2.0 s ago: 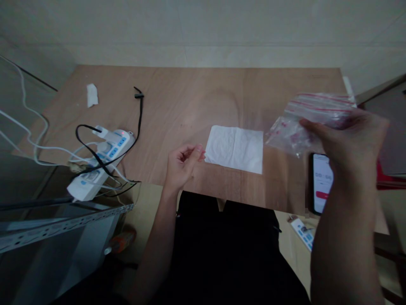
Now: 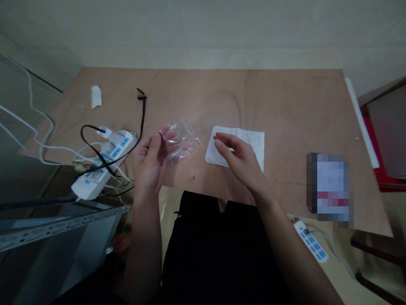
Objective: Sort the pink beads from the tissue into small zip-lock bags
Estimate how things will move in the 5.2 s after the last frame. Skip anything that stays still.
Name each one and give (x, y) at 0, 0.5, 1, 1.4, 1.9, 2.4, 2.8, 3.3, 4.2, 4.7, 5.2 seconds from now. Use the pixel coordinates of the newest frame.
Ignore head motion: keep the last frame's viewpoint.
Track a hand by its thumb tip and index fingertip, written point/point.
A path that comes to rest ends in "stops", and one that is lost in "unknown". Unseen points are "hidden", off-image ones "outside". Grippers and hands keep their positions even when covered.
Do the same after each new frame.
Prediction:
small clear zip-lock bag: (181, 140) (212, 141) (215, 148) (227, 158) (243, 154) (245, 165) (253, 158) (238, 152) (284, 121) (281, 135) (283, 141)
left hand: (158, 131)/(167, 131) (197, 137)/(192, 143) (216, 146)/(214, 146) (224, 149)/(223, 158) (228, 155)/(224, 168) (230, 147)/(225, 162) (215, 145)/(229, 151) (223, 142)/(234, 143) (240, 129)/(238, 140) (236, 132)/(233, 135) (176, 136)/(172, 138)
right hand: (214, 143)/(212, 137) (222, 147)/(215, 141) (220, 156)/(212, 149) (224, 154)/(218, 158) (244, 159)/(236, 145) (234, 176)/(234, 149) (239, 161)/(240, 144) (220, 160)/(232, 158) (266, 123)/(278, 104) (265, 132)/(280, 117) (271, 131)/(275, 119)

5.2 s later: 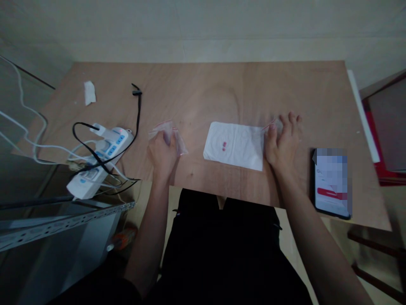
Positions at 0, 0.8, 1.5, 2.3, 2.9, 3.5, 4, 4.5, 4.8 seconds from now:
small clear zip-lock bag: (165, 136) (222, 140) (223, 150) (237, 148) (245, 141) (244, 145) (232, 151) (257, 125) (275, 106)
left hand: (174, 133)/(170, 135) (208, 138)/(205, 140) (227, 146)/(225, 148) (225, 146)/(222, 156) (234, 129)/(228, 145) (221, 119)/(220, 139) (227, 133)/(232, 144) unknown
right hand: (272, 126)/(276, 113) (227, 146)/(224, 144) (227, 163)/(223, 148) (244, 141)/(238, 142) (233, 158)/(238, 122) (228, 148)/(229, 125) (227, 135)/(235, 149) unknown

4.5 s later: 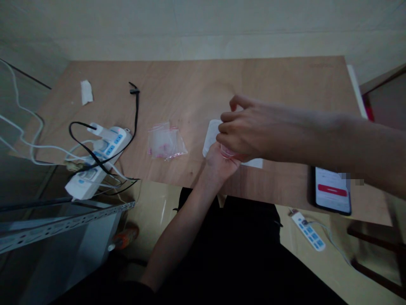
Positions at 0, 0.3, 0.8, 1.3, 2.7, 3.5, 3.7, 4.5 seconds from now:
small clear zip-lock bag: (258, 118) (277, 99) (280, 129) (285, 132) stops
small clear zip-lock bag: hidden hidden hidden hidden (222, 142) (231, 148) (235, 151) (245, 155)

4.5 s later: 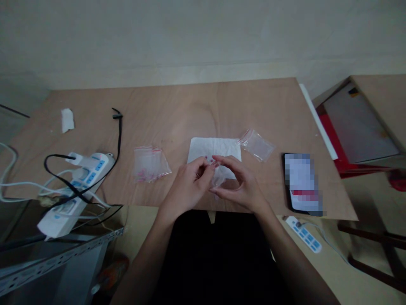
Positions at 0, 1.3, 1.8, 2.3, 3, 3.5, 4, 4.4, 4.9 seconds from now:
small clear zip-lock bag: (219, 174) (201, 161) (189, 164) (174, 168) (245, 145) stops
small clear zip-lock bag: hidden hidden hidden hidden hidden hidden (147, 161) (145, 163) (187, 169)
left hand: (214, 166)/(212, 178) (203, 145)/(216, 148) (209, 146)/(224, 143) (207, 148)/(218, 146) (223, 146)/(221, 148) (175, 147)/(173, 148) (151, 158)/(143, 154) (142, 161)/(145, 158) (181, 163)/(183, 162)
right hand: (209, 190)/(211, 157) (220, 157)/(212, 157) unknown

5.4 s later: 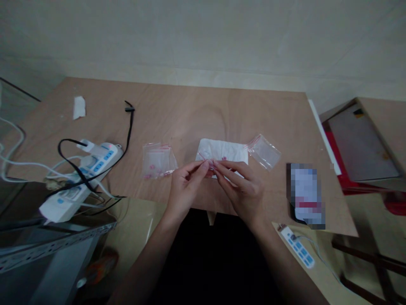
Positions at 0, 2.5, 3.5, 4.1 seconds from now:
small clear zip-lock bag: (211, 169) (241, 149) (261, 151) (266, 152)
left hand: (209, 162)/(214, 162) (214, 150)/(212, 160) (229, 148)/(226, 152) (157, 153)/(155, 153)
right hand: (219, 173)/(209, 163) (234, 157)/(229, 136) (254, 151)/(258, 140) (258, 150)/(267, 136)

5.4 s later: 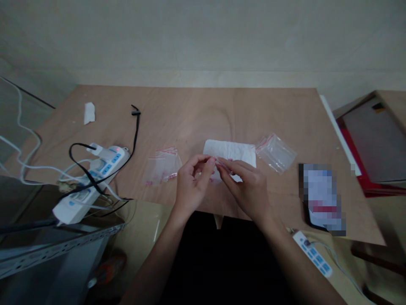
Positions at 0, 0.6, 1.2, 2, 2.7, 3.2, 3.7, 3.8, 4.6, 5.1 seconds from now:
small clear zip-lock bag: (215, 169) (217, 170) (226, 171) (231, 172) (260, 155) (270, 149) (275, 152) stops
small clear zip-lock bag: hidden hidden hidden hidden hidden hidden hidden hidden (182, 163) (213, 175)
left hand: (215, 159)/(216, 161) (217, 162)/(216, 172) (217, 171)/(214, 181) (205, 153)/(217, 161) (223, 153)/(233, 164) (232, 149)/(230, 154) (223, 147)/(221, 150) (201, 147)/(198, 146) (169, 156)/(177, 160) (212, 168)/(213, 173)
right hand: (220, 168)/(211, 160) (220, 176)/(210, 162) (235, 165)/(229, 163) (220, 180)/(220, 160) unknown

